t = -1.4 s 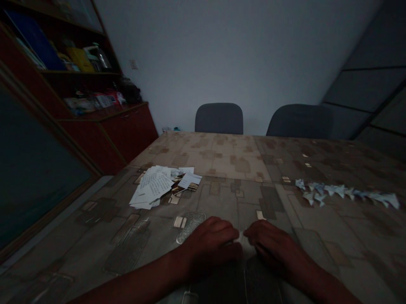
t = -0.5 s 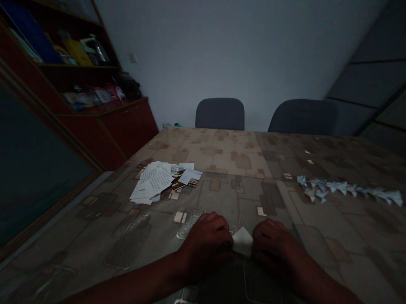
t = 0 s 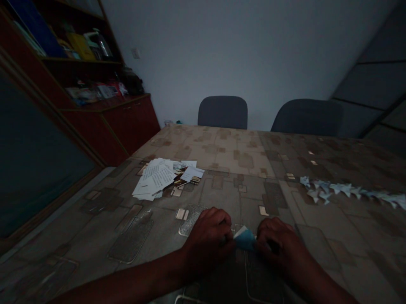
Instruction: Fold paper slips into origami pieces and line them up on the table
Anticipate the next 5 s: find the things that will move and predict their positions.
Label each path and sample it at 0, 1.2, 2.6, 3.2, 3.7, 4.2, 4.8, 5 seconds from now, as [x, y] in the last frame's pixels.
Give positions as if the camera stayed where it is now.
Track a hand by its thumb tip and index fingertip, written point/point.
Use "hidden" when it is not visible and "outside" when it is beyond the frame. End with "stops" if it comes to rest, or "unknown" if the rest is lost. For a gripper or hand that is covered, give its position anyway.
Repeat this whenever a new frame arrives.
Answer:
left hand: [231, 242]/[231, 242] [220, 233]/[221, 235] [241, 256]/[248, 251] [243, 255]/[245, 251] [246, 256]/[244, 252] [244, 258]/[246, 251] [238, 253]/[240, 252] [230, 248]/[231, 248]
right hand: [259, 241]/[262, 252] [259, 238]/[262, 248] [258, 238]/[260, 246] [267, 234]/[266, 233] [261, 241]/[259, 224] [262, 246]/[260, 228] [259, 242]/[256, 235] [260, 242]/[257, 234]

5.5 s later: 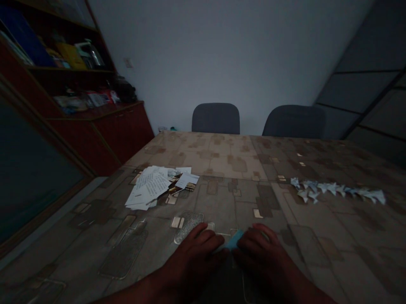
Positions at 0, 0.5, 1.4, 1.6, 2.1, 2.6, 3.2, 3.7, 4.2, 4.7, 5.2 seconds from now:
blue and white paper slip: [234, 241] [241, 242] [235, 242] [236, 243] [235, 242] [235, 242] [234, 238] [237, 243] [238, 241] [238, 244] [252, 225]
left hand: [224, 252]/[223, 257] [229, 255]/[232, 259] [225, 250]/[227, 251] [232, 245]/[227, 247] [230, 243]/[225, 246] [230, 243]/[223, 247] [229, 246]/[224, 245] [227, 244]/[231, 248] [225, 240]/[224, 245] [225, 241]/[230, 245] [212, 225]/[217, 230]
right hand: [241, 254]/[236, 259] [260, 258]/[249, 259] [246, 249]/[238, 245] [244, 249]/[238, 245] [241, 249]/[239, 246] [241, 249]/[239, 246] [241, 238]/[240, 246] [243, 237]/[240, 243] [259, 221]/[259, 231] [243, 233]/[244, 242] [255, 217]/[259, 230]

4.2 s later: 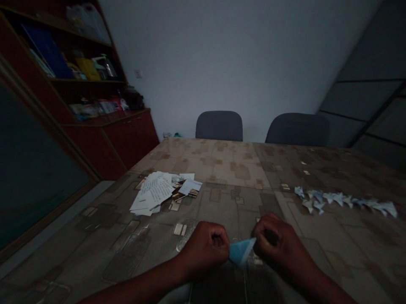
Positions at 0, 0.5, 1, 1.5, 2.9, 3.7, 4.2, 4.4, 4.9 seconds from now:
blue and white paper slip: [241, 252] [240, 255] [255, 235] [241, 251] [236, 254] [242, 244] [243, 247] [243, 244] [237, 238]
left hand: [228, 250]/[227, 255] [227, 250]/[233, 255] [214, 233]/[220, 239] [233, 241]/[233, 248] [231, 234]/[232, 243] [238, 253]/[238, 241] [236, 255]/[229, 259] [234, 253]/[229, 259] [229, 250]/[227, 250]
right hand: [262, 231]/[263, 241] [246, 243]/[247, 253] [259, 227]/[263, 241] [253, 239]/[255, 249] [246, 261]/[243, 258] [254, 246]/[243, 230] [257, 248]/[244, 248] [259, 250]/[245, 247] [247, 241]/[248, 245]

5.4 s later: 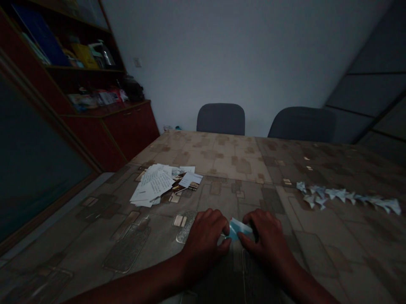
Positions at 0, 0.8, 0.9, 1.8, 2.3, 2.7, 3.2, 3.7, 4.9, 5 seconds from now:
blue and white paper slip: [239, 230] [238, 227] [237, 227] [235, 230] [238, 237] [239, 238] [244, 247] [249, 247] [239, 237] [239, 237]
left hand: [226, 238]/[228, 236] [232, 242]/[232, 234] [231, 238]/[231, 237] [234, 225]/[226, 224] [239, 236]/[235, 227] [235, 238]/[234, 221] [241, 277]/[240, 241] [242, 260]/[242, 247] [234, 244]/[229, 241] [234, 245]/[228, 242]
right hand: [244, 234]/[245, 228] [246, 234]/[247, 237] [246, 233]/[247, 238] [253, 235]/[245, 223] [256, 239]/[244, 237] [254, 246]/[247, 243] [253, 243]/[249, 247] [254, 249]/[253, 249] [249, 234]/[252, 242] [248, 233]/[252, 242]

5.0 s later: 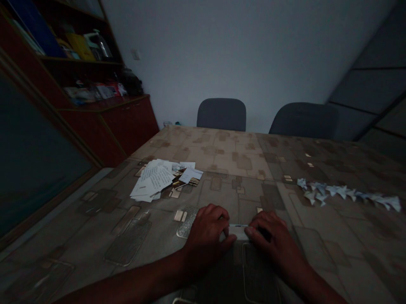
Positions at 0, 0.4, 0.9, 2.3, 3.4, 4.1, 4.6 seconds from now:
left hand: [234, 239]/[228, 237] [230, 239]/[234, 234] [238, 266]/[240, 245] [237, 261]/[239, 250] [236, 267]/[239, 246] [229, 270]/[235, 248] [233, 265]/[236, 247]
right hand: [248, 228]/[251, 237] [247, 228]/[251, 235] [247, 227]/[251, 235] [245, 227]/[250, 232] [252, 234]/[251, 214] [253, 232]/[249, 212] [258, 233]/[252, 214]

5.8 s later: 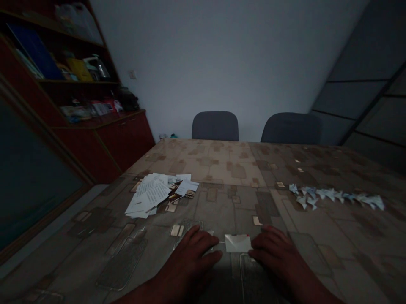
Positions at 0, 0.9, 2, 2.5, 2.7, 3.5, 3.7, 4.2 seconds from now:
blue and white paper slip: [238, 243] [238, 242] [242, 230] [239, 240] [239, 236] [242, 233] [243, 234] [244, 246]
left hand: [212, 264]/[223, 256] [231, 239]/[234, 244] [219, 229]/[224, 234] [237, 238]/[237, 226] [235, 230]/[237, 226] [229, 236]/[236, 224] [230, 236]/[236, 218] [233, 237]/[235, 245]
right hand: [256, 255]/[248, 257] [248, 239]/[247, 243] [256, 224]/[256, 234] [253, 238]/[250, 241] [257, 239]/[252, 240] [252, 239]/[250, 212] [250, 242]/[244, 218] [254, 241]/[247, 244]

